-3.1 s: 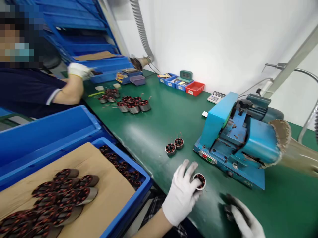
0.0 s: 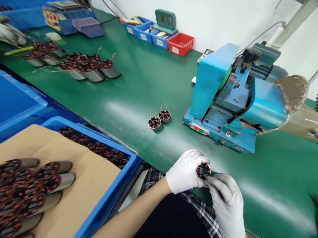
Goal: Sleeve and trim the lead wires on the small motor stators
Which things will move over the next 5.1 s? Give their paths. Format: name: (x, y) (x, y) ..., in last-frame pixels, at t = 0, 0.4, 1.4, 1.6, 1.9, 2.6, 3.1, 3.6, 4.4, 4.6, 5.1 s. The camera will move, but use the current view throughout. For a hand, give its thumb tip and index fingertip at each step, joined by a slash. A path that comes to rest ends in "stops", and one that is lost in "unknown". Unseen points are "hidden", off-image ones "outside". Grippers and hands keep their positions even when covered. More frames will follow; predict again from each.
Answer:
small copper-wound motor stator: (203, 171) (203, 172) (204, 174) (207, 176) (212, 179) (212, 178) (212, 178) (212, 177) (219, 185) (223, 199) (234, 203)
left hand: (211, 184)/(209, 167) (211, 186)/(209, 169) (223, 214)/(213, 160) (238, 227)/(242, 181) (215, 190)/(219, 166) (208, 180)/(211, 178) (207, 180)/(211, 183) (209, 183)/(214, 175) (222, 199)/(230, 190) (215, 201)/(232, 191) (224, 206)/(240, 189)
right hand: (212, 183)/(208, 181) (217, 165)/(214, 166) (220, 186)/(217, 177) unknown

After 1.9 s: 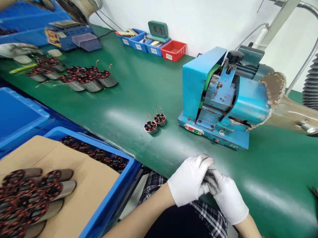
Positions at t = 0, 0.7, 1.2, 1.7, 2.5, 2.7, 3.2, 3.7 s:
small copper-wound motor stator: (206, 177) (207, 176) (207, 176) (206, 174) (210, 180) (212, 193) (222, 196) (214, 193)
left hand: (210, 188)/(214, 164) (204, 178)/(207, 177) (203, 179)/(207, 181) (205, 181)/(209, 173) (214, 195)/(221, 185) (207, 197)/(223, 185) (217, 201)/(229, 182) (214, 202)/(227, 193)
right hand: (209, 179)/(204, 177) (214, 176)/(212, 175) (225, 183)/(225, 178) (212, 179)/(208, 180) (225, 180)/(220, 188) (226, 182)/(221, 191) (230, 188)/(223, 184) (230, 182)/(223, 184)

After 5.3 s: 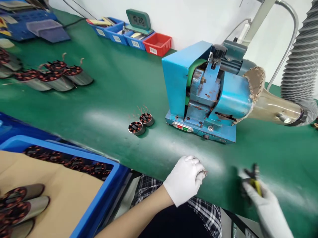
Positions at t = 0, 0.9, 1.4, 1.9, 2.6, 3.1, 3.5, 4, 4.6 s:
small copper-wound motor stator: (201, 175) (199, 176) (181, 159) (233, 168) (232, 154) hidden hidden hidden hidden
small copper-wound motor stator: (137, 129) (137, 129) (137, 129) (137, 129) (137, 129) (137, 129) (140, 130) (195, 165) (195, 166)
yellow-handled cutting pliers: hidden (215, 188) (273, 176) (311, 176) (295, 178) stops
left hand: (202, 173)/(204, 177) (199, 175)/(201, 178) (177, 166)/(183, 163) (229, 182)/(235, 175) (204, 180)/(210, 181) (183, 165)/(181, 150) (146, 134)/(137, 121) (201, 174)/(199, 146) (203, 181)/(197, 147)

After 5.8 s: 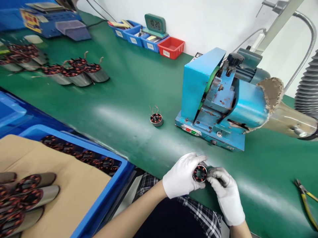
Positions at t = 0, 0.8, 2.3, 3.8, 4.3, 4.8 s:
small copper-wound motor stator: (200, 173) (199, 174) (210, 188) (208, 176) stops
left hand: (205, 186)/(207, 159) (203, 184)/(205, 166) (224, 223)/(230, 175) (207, 182)/(212, 184) stops
right hand: (208, 177)/(206, 180) (203, 185)/(201, 185) (204, 185)/(200, 171) (234, 183)/(233, 183) (232, 180)/(229, 185) (219, 186)/(216, 180)

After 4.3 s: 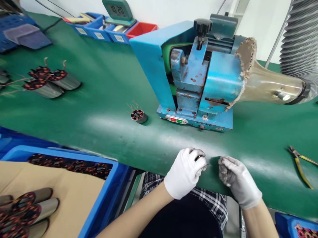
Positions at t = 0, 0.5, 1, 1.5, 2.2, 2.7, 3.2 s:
small copper-wound motor stator: (200, 161) (200, 161) (193, 161) (198, 164) (198, 169) stops
left hand: (198, 165)/(204, 167) (199, 166)/(204, 165) (197, 176)/(201, 150) (199, 170)/(202, 152) (201, 193)/(210, 192) (204, 190)/(211, 177) (199, 177)/(210, 174)
right hand: (221, 159)/(220, 165) (211, 168)/(207, 163) (206, 162)/(202, 160) (214, 163)/(206, 166) (216, 170)/(210, 174) (210, 172)/(212, 178) (207, 163)/(206, 167)

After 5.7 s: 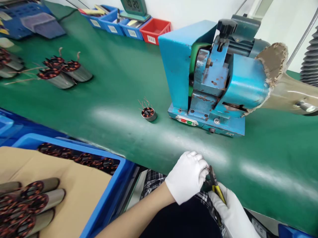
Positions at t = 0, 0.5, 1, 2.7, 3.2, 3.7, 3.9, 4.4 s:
small copper-wound motor stator: (203, 173) (197, 167) (177, 153) hidden hidden hidden hidden hidden
small copper-wound motor stator: (149, 114) (149, 114) (149, 114) (147, 112) (204, 163) (203, 164) (203, 165) (200, 166)
yellow-handled cutting pliers: hidden (216, 188) (273, 169) hidden (310, 171) stops
left hand: (205, 170)/(205, 173) (198, 166)/(199, 168) (176, 162)/(179, 158) (151, 118)/(138, 104) (210, 173)/(209, 144) (207, 176)/(207, 145) (212, 179)/(205, 150) (205, 175)/(206, 151)

